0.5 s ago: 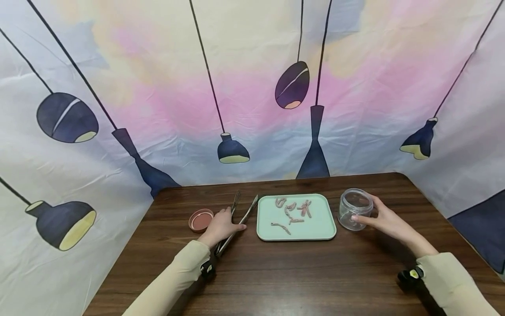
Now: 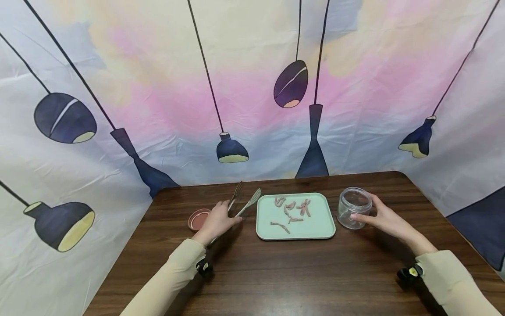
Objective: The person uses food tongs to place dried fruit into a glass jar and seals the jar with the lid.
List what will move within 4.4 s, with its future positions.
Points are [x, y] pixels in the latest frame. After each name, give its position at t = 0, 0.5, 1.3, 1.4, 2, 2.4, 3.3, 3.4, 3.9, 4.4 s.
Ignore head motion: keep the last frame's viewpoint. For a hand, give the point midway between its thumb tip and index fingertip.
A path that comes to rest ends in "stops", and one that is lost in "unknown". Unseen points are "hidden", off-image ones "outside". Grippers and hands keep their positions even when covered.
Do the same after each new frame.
metal food tongs: [235, 214] [243, 210] [255, 226] [255, 227] [256, 231] [255, 231] [252, 225] [252, 225] [254, 229] [255, 231]
left hand: [229, 210] [238, 206] [251, 224] [252, 226] [253, 232] [253, 232] [250, 225] [249, 225] [252, 230] [253, 232]

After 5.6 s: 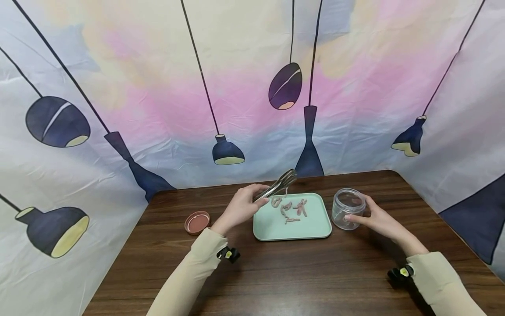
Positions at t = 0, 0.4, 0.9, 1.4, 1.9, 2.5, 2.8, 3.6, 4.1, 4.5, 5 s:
metal food tongs: [267, 192] [289, 184] [320, 184] [329, 195] [324, 201] [320, 202] [313, 201] [266, 198] [255, 205] [256, 210] [258, 213]
long pink dried fruit strip: [287, 186] [309, 180] [341, 181] [351, 194] [347, 200] hidden hidden hidden hidden hidden hidden
left hand: [264, 194] [286, 184] [318, 186] [326, 198] [320, 204] [315, 205] [309, 204] [263, 198] [251, 205] [252, 211] [253, 215]

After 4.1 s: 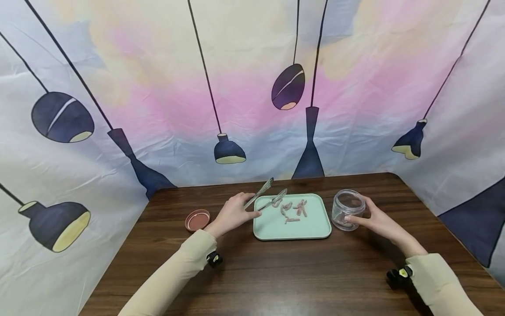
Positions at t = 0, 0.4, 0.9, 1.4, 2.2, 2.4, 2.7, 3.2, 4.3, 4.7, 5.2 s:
metal food tongs: [256, 204] [257, 209] [258, 212] [258, 212] [257, 213] [258, 209] [256, 203] [268, 195] [325, 196] [324, 200] [324, 202]
looped pink dried fruit strip: [276, 203] [276, 203] [276, 203] [276, 203] [277, 201] [278, 197] [277, 188] [292, 179] [354, 183] [354, 187] [352, 192]
left hand: [252, 204] [253, 210] [253, 214] [255, 214] [254, 215] [255, 211] [253, 204] [267, 197] [321, 200] [320, 204] [319, 206]

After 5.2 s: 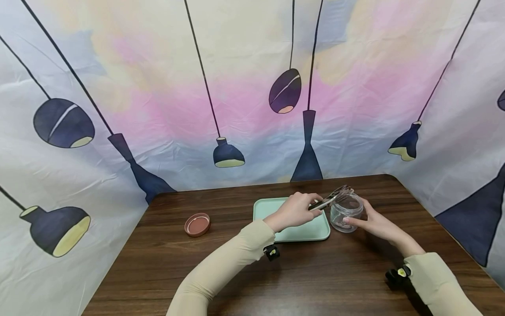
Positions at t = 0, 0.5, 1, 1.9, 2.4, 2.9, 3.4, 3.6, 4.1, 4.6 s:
metal food tongs: [322, 204] [322, 204] [322, 205] [301, 196] [282, 193] [271, 197] [269, 206] [269, 209] [269, 211] [267, 212]
left hand: [317, 207] [317, 207] [320, 208] [300, 197] [281, 191] [270, 198] [269, 207] [268, 210] [268, 214] [266, 215]

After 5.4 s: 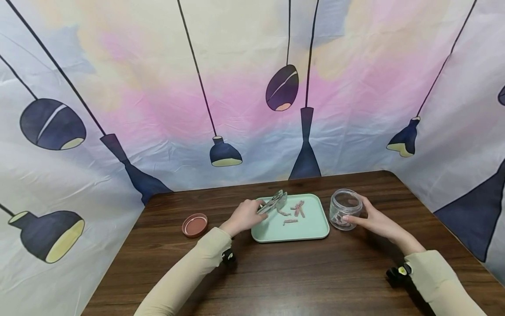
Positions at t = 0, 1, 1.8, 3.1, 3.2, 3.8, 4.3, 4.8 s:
metal food tongs: [263, 209] [249, 173] [268, 167] [319, 190] [321, 194] [329, 204] stops
folded pink dried fruit strip: [282, 198] [268, 158] [289, 150] [344, 180] [346, 184] [353, 195] [352, 196] hidden
left hand: [261, 210] [248, 174] [267, 167] [317, 194] [319, 197] [326, 207] stops

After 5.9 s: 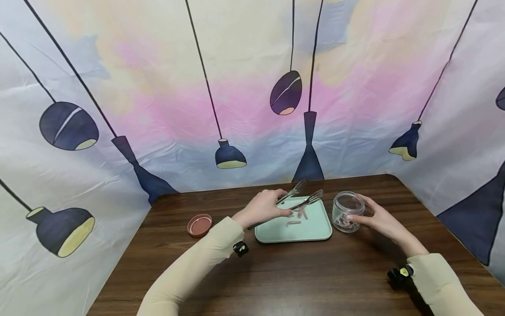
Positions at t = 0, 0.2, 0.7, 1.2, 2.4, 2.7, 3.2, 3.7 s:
metal food tongs: [286, 203] [278, 201] [269, 207] [264, 215] [263, 219] [263, 219] [261, 213] [256, 192]
curved pink dried fruit strip: hidden [287, 215] [287, 215] [287, 215] [286, 212] [285, 210] [282, 203] [277, 179]
left hand: [286, 203] [277, 200] [268, 207] [263, 215] [262, 221] [262, 221] [258, 215] [254, 193]

